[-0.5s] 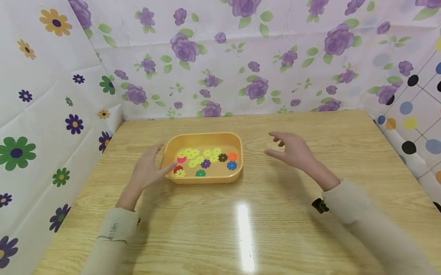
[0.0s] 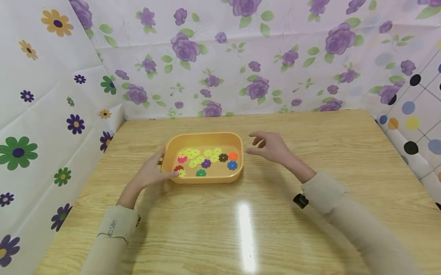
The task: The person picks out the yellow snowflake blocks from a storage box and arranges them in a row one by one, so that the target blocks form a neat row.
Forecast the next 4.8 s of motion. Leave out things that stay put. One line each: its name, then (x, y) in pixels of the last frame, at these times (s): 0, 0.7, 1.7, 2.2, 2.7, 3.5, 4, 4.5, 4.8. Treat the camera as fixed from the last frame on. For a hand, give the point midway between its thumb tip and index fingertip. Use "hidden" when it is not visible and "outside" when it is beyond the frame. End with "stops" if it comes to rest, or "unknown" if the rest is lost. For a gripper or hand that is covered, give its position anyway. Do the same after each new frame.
yellow snowflake block: (214, 158) (214, 158) (214, 158) (214, 158) (213, 159) (211, 158) (211, 158) (218, 154) (223, 151)
right hand: (244, 143) (223, 147) (211, 155) (213, 157) (213, 158) (211, 156) (211, 155) (218, 151) (223, 148)

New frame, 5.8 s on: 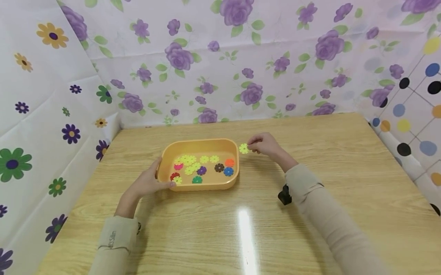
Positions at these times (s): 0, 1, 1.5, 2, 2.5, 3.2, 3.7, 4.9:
yellow snowflake block: (244, 148) (255, 152) stops
right hand: (244, 146) (257, 147) (250, 143) (237, 143) (223, 143) (210, 149) (209, 155) (212, 158)

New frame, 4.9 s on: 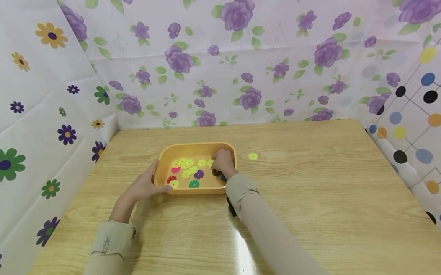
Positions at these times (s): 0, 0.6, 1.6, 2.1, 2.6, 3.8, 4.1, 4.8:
yellow snowflake block: (211, 163) (209, 164) (207, 161) (214, 159) (224, 158) (254, 153) (259, 151) (265, 151)
right hand: (209, 161) (208, 164) (203, 160) (208, 158) (219, 157) (248, 151) (253, 149) (259, 149)

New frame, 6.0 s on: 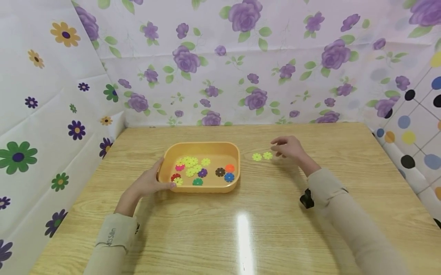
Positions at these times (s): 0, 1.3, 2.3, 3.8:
right hand: (267, 145) (229, 151) (204, 158) (188, 170)

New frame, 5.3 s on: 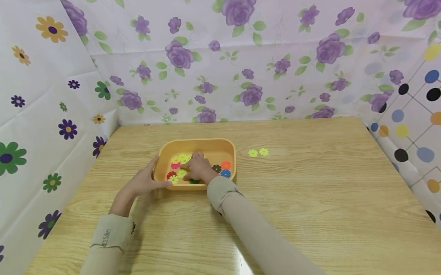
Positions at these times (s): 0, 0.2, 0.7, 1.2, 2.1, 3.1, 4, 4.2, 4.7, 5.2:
yellow snowflake block: (183, 173) (183, 174) (187, 169) (188, 163) (187, 162) (205, 157) (230, 155) (237, 155) (252, 153) (267, 150)
right hand: (180, 172) (181, 172) (186, 169) (186, 163) (184, 163) (203, 156) (227, 153) (234, 152) (249, 151) (262, 147)

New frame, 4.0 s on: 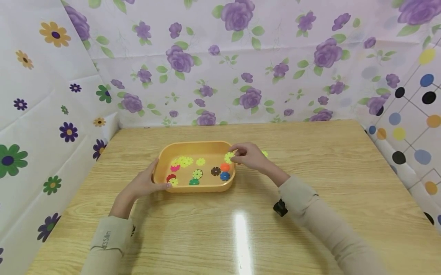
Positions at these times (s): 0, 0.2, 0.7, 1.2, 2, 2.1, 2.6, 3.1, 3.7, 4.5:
yellow snowflake block: (229, 157) (236, 157) (251, 155) (266, 152) (276, 154) (276, 154) (274, 154) (273, 154) hidden hidden
right hand: (227, 156) (233, 155) (248, 153) (261, 149) (272, 152) (272, 152) (272, 148) (265, 146) (255, 145) (241, 146)

